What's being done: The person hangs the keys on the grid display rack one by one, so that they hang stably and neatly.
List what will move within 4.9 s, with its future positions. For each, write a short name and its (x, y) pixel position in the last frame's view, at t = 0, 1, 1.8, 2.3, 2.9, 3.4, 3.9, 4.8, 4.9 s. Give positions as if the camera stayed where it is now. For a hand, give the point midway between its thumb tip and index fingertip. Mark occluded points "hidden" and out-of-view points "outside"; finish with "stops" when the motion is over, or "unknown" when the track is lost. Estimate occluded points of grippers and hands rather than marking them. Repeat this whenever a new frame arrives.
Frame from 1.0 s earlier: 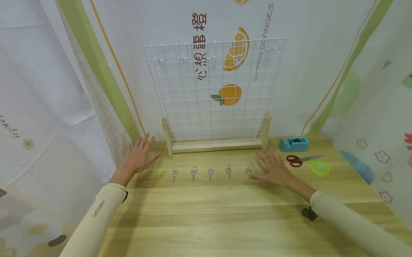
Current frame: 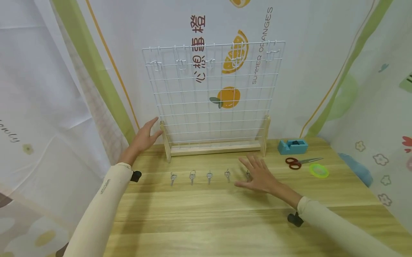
left hand: (159, 124) (162, 116) (164, 121) stops
right hand: (238, 171) (227, 173) (219, 171) (211, 169) (200, 171) (189, 169) (179, 169) (171, 171) (171, 172)

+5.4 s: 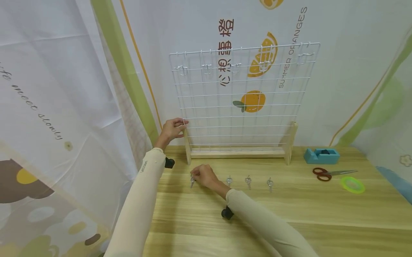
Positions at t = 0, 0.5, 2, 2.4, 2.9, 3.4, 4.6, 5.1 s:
silver key on a ring: (192, 180) (193, 180) (181, 145) (183, 135) (183, 122) (181, 104) (175, 80) (178, 81)
right hand: (191, 176) (191, 175) (181, 142) (181, 131) (181, 115) (180, 96) (174, 69) (177, 70)

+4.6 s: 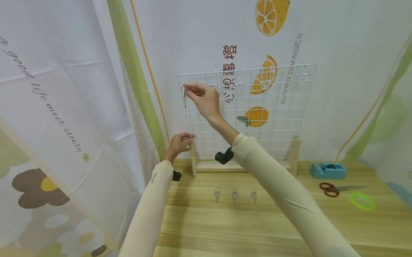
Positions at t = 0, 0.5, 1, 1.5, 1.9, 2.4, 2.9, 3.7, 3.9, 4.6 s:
right hand: (183, 87) (185, 87) (187, 89) (187, 92) (189, 95) (194, 104) (201, 119) (210, 141) (212, 147) (216, 163)

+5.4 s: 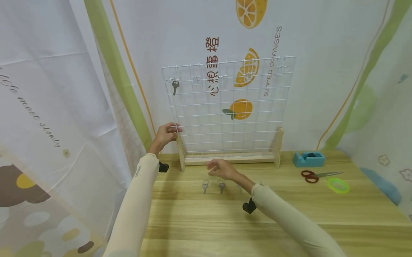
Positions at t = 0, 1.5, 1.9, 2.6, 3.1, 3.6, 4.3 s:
silver key on a ring: (205, 186) (205, 186) (205, 186) (206, 187) (202, 181) (199, 173) (197, 160)
right hand: (207, 171) (205, 185) (204, 183) (204, 182) (202, 178) (198, 166) (196, 154)

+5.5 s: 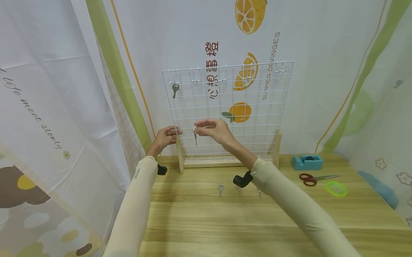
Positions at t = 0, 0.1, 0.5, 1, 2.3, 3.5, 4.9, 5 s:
silver key on a ring: (195, 136) (196, 134) (197, 128) (199, 118) (195, 93) (196, 92) stops
right hand: (195, 128) (195, 126) (196, 119) (198, 108) (194, 82) (195, 83) (200, 97) (201, 98)

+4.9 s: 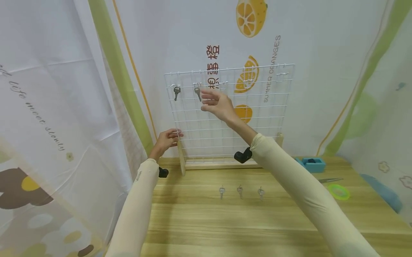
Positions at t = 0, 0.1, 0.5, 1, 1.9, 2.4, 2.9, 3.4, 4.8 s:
right hand: (201, 99) (202, 101) (207, 110) (213, 127) (220, 144) (222, 158) (224, 170) (224, 177) (221, 188)

